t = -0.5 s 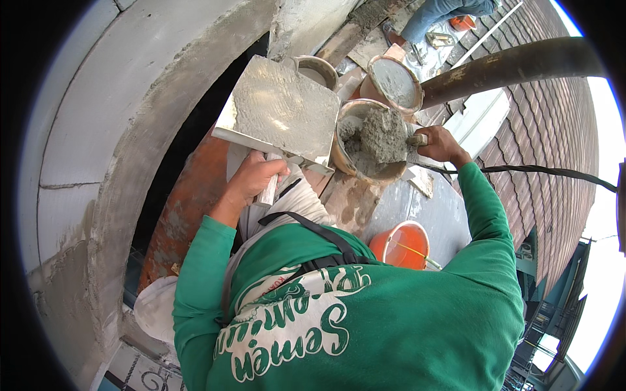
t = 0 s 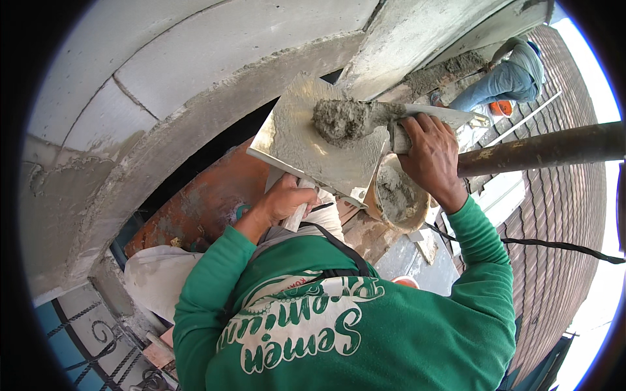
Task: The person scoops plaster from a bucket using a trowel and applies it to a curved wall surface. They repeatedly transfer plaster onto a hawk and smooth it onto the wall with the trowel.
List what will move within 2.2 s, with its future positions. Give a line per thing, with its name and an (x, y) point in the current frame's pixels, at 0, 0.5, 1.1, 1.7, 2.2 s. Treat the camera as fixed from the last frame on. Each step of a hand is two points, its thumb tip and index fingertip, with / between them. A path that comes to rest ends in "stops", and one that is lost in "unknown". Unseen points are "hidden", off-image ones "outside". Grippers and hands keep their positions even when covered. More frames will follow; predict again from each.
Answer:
square metal plaster hawk: (321, 140) (194, 227) (115, 340) hidden outside
rectangular plastering trowel: (409, 117) (229, 138) (141, 350) (92, 362) hidden
left hand: (315, 198)/(316, 192) (227, 286)/(225, 271) (164, 368)/(157, 358) outside/(103, 382) outside
right hand: (409, 145)/(408, 122) (283, 205)/(276, 154) (181, 366)/(144, 354) (104, 361)/(93, 367) (97, 379)/(89, 382)

